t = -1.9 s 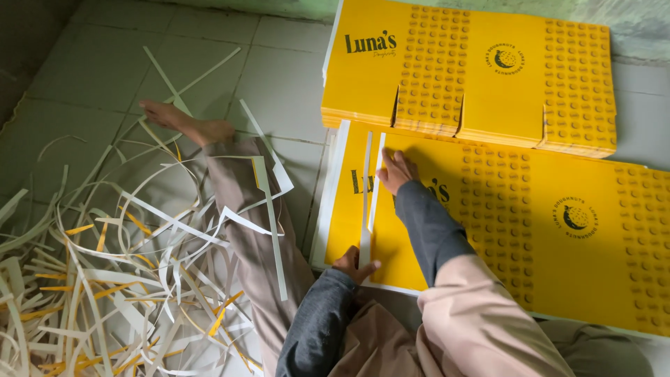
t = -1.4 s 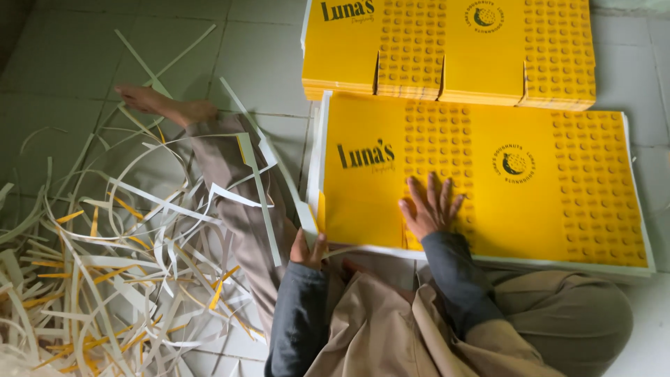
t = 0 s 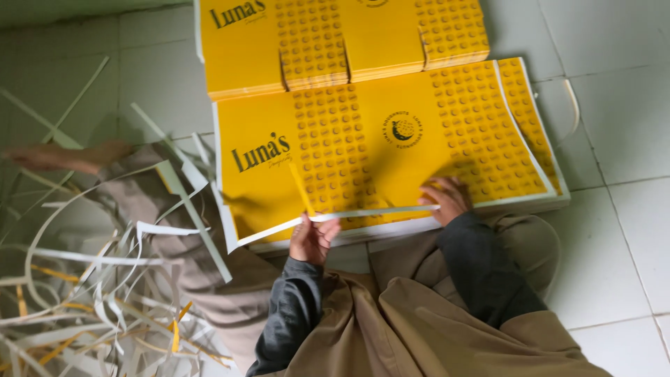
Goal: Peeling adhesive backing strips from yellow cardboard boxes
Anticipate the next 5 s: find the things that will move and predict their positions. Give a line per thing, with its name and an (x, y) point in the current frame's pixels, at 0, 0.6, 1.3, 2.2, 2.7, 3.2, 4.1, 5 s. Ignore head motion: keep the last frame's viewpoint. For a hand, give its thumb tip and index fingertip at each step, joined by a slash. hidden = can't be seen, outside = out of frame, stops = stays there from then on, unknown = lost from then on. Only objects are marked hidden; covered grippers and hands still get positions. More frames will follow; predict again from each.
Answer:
yellow Luna's cardboard box sheet: (379, 150) (364, 150) (364, 150) (371, 147) (368, 147) (373, 147) (375, 155) (387, 155)
long white edge strip: (330, 216) (363, 204) (384, 226) (377, 236) (381, 232) (387, 245) (328, 164) hidden
left hand: (305, 216)/(316, 213) (437, 226)/(435, 195) (466, 199)/(460, 170) (472, 194)/(467, 161) (472, 199)/(466, 164) (464, 186)/(472, 162) (337, 173)/(354, 172) (245, 230)/(224, 218)
right hand: (427, 205)/(421, 189) (468, 194)/(476, 188) (514, 171)/(525, 164) (538, 144)/(542, 135) (504, 108)/(515, 110) (536, 103)/(539, 106) (450, 197)/(437, 184) (525, 181)/(554, 175)

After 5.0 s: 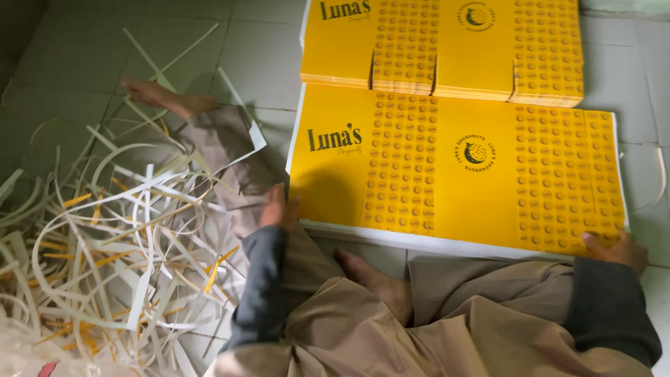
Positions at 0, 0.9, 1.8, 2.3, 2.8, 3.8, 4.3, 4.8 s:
yellow Luna's cardboard box sheet: (445, 170) (437, 172) (433, 67) (435, 9) outside (422, 38) stops
yellow Luna's cardboard box sheet: hidden hidden (451, 209) (451, 209) (451, 209) (449, 169) (468, 175) (477, 175)
L-shaped white edge strip: hidden hidden hidden hidden hidden (307, 171) (329, 183) (345, 195)
white edge strip with yellow tabs: hidden hidden hidden hidden hidden (445, 239) (493, 248) (468, 242)
left hand: (297, 200)/(282, 183) (300, 198)/(287, 174) (287, 107)/(284, 104) (315, 49)/(298, 40) (320, 50)/(303, 42) (304, 179)/(299, 173) (337, 198)/(329, 192) (348, 191)/(342, 197)
right hand: (580, 234)/(614, 236) (573, 237)/(607, 244) (596, 121)/(602, 119) (557, 80)/(573, 73) (554, 70)/(559, 71) (395, 235)/(392, 205) (437, 231)/(425, 234) (351, 192)/(347, 172)

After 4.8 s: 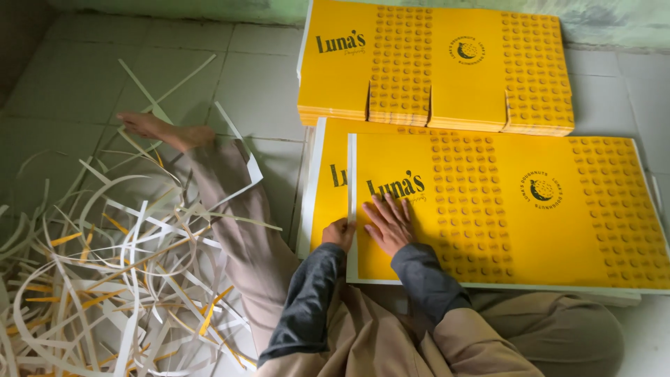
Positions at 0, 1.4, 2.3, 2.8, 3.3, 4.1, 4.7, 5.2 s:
yellow Luna's cardboard box sheet: (500, 207) (488, 199) (482, 199) (467, 196) (446, 191) (440, 188) (445, 190) (447, 189)
L-shaped white edge strip: (352, 225) (235, 202) stops
white edge strip with yellow tabs: (502, 287) (502, 287) (405, 314) (366, 261) (413, 266) (442, 249) (487, 253) (483, 214)
left hand: (356, 222)/(350, 228) (333, 247)/(326, 243) (366, 317)/(365, 313) (304, 250)/(306, 255) (415, 280)/(402, 264) (421, 247)/(423, 243) (496, 268)/(496, 237) (494, 268)/(498, 238)
right hand: (365, 225)/(360, 204) (400, 221)/(394, 195) (402, 228)/(405, 202) (465, 254)/(473, 221) (456, 268)/(451, 237) (566, 259)/(573, 240) (601, 257)/(601, 253) (568, 232)/(577, 234)

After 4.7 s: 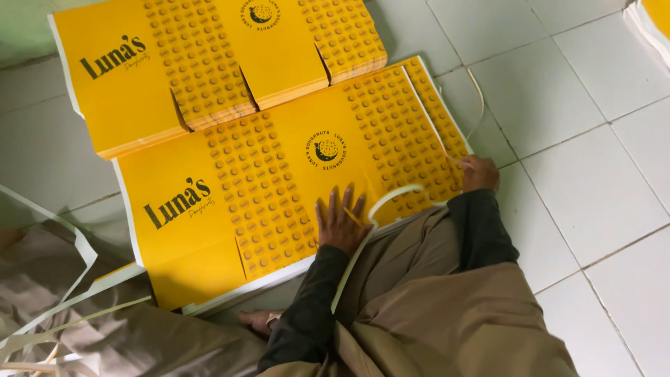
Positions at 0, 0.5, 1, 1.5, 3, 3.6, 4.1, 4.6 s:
yellow Luna's cardboard box sheet: (290, 181) (292, 179) (290, 177) (290, 175) (295, 172) (300, 182) (305, 184) (312, 177)
white edge strip with yellow tabs: (387, 197) (370, 163) (377, 153) (386, 199) (408, 223) (406, 202) (324, 311) outside
left hand: (376, 224)/(365, 196) (376, 225)/(366, 196) (374, 224)/(362, 196) (371, 225)/(363, 196) (378, 216)/(369, 191) (359, 211)/(359, 202) (339, 267)/(347, 256) outside
right hand: (463, 163)/(462, 160) (434, 151)/(442, 150) (462, 131)/(467, 131) (437, 116)/(440, 118) (429, 200)/(426, 172) (464, 191)/(466, 186) (319, 283)/(300, 253) (414, 176)/(418, 158)

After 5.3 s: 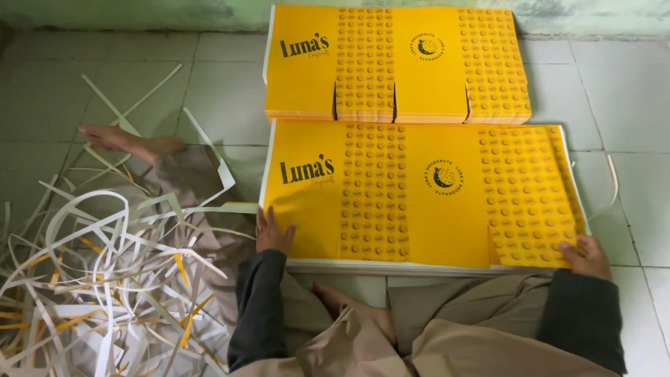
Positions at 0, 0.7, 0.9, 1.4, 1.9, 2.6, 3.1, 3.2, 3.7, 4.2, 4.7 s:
yellow Luna's cardboard box sheet: (414, 194) (404, 155) (398, 124) (384, 51) (390, 54) (384, 67) stops
yellow Luna's cardboard box sheet: hidden (427, 201) (427, 201) (427, 201) (427, 201) (427, 201) (427, 201) (427, 201) (431, 200) (459, 207) (458, 211)
long white edge strip: hidden hidden hidden hidden hidden hidden hidden hidden (280, 234) (312, 248) (295, 235)
left hand: (295, 225)/(269, 205) (264, 200)/(254, 190) (249, 159)/(241, 151) (271, 110)/(258, 101) (273, 105)/(253, 93) (280, 155)/(260, 137) (289, 232)/(273, 213) (287, 230)/(278, 212) (283, 232)/(278, 223) (311, 226)/(307, 232) (292, 235)/(292, 239)
right hand: (559, 246)/(573, 241) (563, 206)/(576, 201) (546, 176)/(550, 173) (512, 93)/(530, 88) (530, 95)/(544, 91) (495, 140)/(526, 127) (324, 291)/(319, 255) (334, 275)/(325, 254) (361, 270)/(342, 271) (344, 241)/(337, 223) (312, 213)/(308, 191)

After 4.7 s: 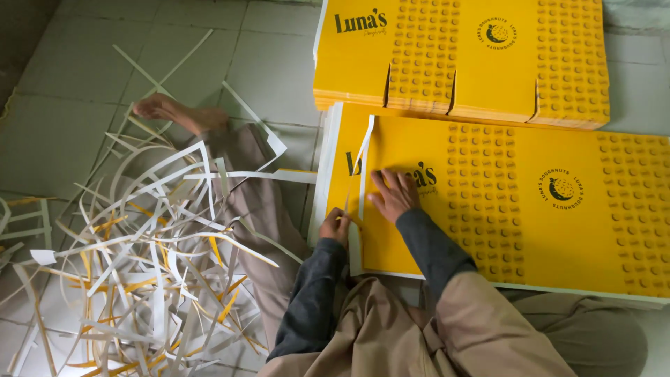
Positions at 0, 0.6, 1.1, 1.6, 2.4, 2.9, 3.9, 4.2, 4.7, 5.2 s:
yellow Luna's cardboard box sheet: (518, 207) (515, 194) (498, 199) (476, 187) (458, 181) (443, 183) (438, 179) (434, 182) stops
long white edge strip: (350, 215) (352, 222) (322, 212) (341, 232) (360, 233) (403, 218) (485, 237) (487, 219) (486, 225) (459, 185)
left hand: (347, 214)/(346, 218) (364, 241)/(349, 238) (332, 224)/(317, 212) (349, 236)/(360, 230) (374, 234)/(386, 241) (370, 210)/(379, 211) (519, 277)/(532, 249) (535, 272)/(548, 240) (532, 269)/(548, 238) (533, 267)/(546, 235)
right hand: (371, 194)/(369, 171) (366, 155)/(366, 133) (430, 223)/(440, 198) (423, 222)/(425, 199) (487, 242)/(489, 214) (527, 275)/(531, 257) (664, 244)/(654, 239) (597, 253)/(612, 252) (645, 235)/(650, 237) (616, 192)/(616, 199)

